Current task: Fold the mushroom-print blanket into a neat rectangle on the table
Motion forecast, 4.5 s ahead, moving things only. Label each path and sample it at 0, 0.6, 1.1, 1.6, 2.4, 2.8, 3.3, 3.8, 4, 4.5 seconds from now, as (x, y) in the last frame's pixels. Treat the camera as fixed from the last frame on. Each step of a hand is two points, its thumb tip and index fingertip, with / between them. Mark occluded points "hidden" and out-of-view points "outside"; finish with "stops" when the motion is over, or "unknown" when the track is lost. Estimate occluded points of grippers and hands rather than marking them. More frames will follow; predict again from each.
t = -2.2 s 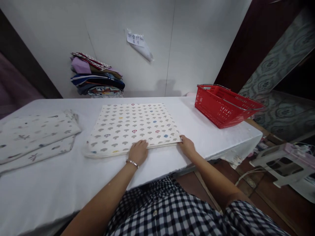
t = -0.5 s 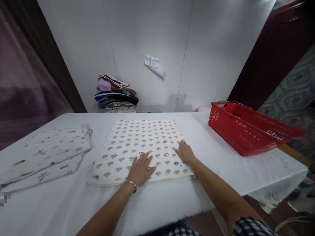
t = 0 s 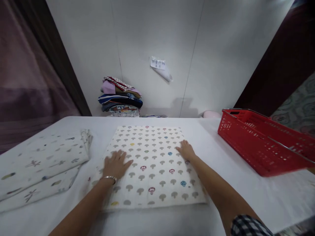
mushroom-print blanket: (149, 159) (149, 159) (149, 159) (149, 159) (149, 159) (149, 159) (157, 159) (157, 164) stops
left hand: (132, 161)/(128, 152) (129, 142)/(125, 137) (129, 135)/(124, 131) (126, 137)/(123, 134) (96, 188)/(93, 178) (76, 209)/(74, 209) (88, 204)/(85, 206) (83, 200)/(81, 199) (81, 202)/(78, 200) (82, 198)/(85, 197)
right hand: (177, 147)/(180, 142) (173, 135)/(176, 131) (170, 132)/(172, 128) (171, 137)/(173, 132) (188, 179)/(185, 168) (190, 196)/(186, 182) (170, 208)/(164, 195) (93, 217)/(90, 205) (84, 222)/(75, 214) (92, 207)/(84, 203)

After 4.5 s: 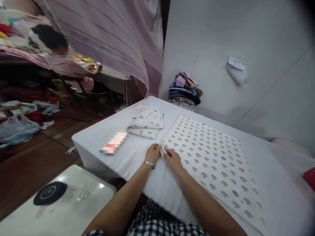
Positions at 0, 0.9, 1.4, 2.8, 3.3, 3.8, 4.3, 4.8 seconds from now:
mushroom-print blanket: (210, 155) (210, 155) (209, 155) (208, 153) (204, 151) (204, 150) (200, 146) (200, 147)
left hand: (160, 146)/(160, 146) (162, 147)/(162, 150) (162, 148)/(162, 150) (158, 149)/(157, 151) (158, 148)/(156, 149) (173, 157)/(172, 148) (174, 155)/(172, 147) (199, 184)/(201, 179)
right hand: (165, 154)/(162, 149) (165, 151)/(163, 152) (165, 150)/(164, 153) (170, 170)/(168, 164) (182, 184)/(181, 168) (188, 192)/(188, 173) (264, 229)/(260, 214) (239, 209)/(233, 201)

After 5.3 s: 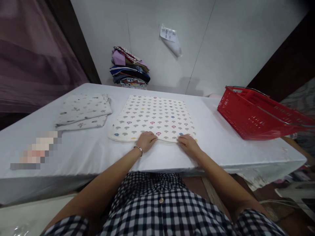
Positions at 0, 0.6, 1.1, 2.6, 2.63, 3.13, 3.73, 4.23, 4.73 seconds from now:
right hand: (179, 143)/(177, 141) (180, 140)/(177, 140) (179, 142)/(175, 143) (179, 141)/(177, 141) (179, 141)/(177, 141) (173, 142)/(174, 141) stops

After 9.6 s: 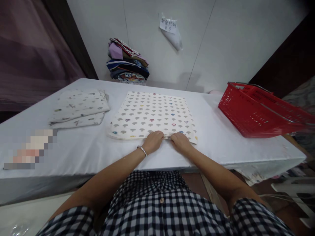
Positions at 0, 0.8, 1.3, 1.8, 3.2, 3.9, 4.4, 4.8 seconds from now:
left hand: (163, 137)/(163, 139) (159, 139)/(161, 139) (139, 137)/(145, 133) (128, 139)/(133, 138) (110, 141)/(122, 133) (120, 139)/(127, 132) (187, 144)/(189, 143) (192, 144)/(193, 143)
right hand: (171, 141)/(172, 141) (174, 141)/(170, 139) (173, 142)/(169, 140) (173, 143)/(169, 142) (173, 146)/(167, 142) (197, 148)/(194, 143) (196, 142)/(194, 140) (197, 145)/(195, 140)

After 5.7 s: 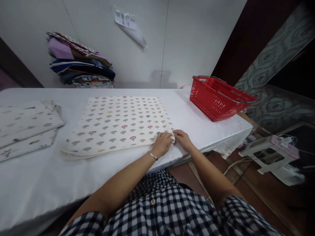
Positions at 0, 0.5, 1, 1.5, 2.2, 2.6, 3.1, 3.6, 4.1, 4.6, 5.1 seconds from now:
left hand: (171, 142)/(174, 143) (174, 140)/(175, 141) (174, 142)/(175, 142) (174, 140)/(174, 140) (159, 143)/(162, 141) (156, 140)/(158, 140) (159, 143)/(160, 143) (162, 140)/(162, 142) (162, 141)/(161, 142) (162, 143)/(162, 142) (159, 140)/(161, 141)
right hand: (176, 136)/(172, 133) (174, 132)/(172, 129) (173, 130)/(172, 128) (175, 144)/(174, 141) (175, 143)/(173, 140) (173, 142)/(171, 141) (170, 143)/(169, 140) (170, 142)/(168, 138) stops

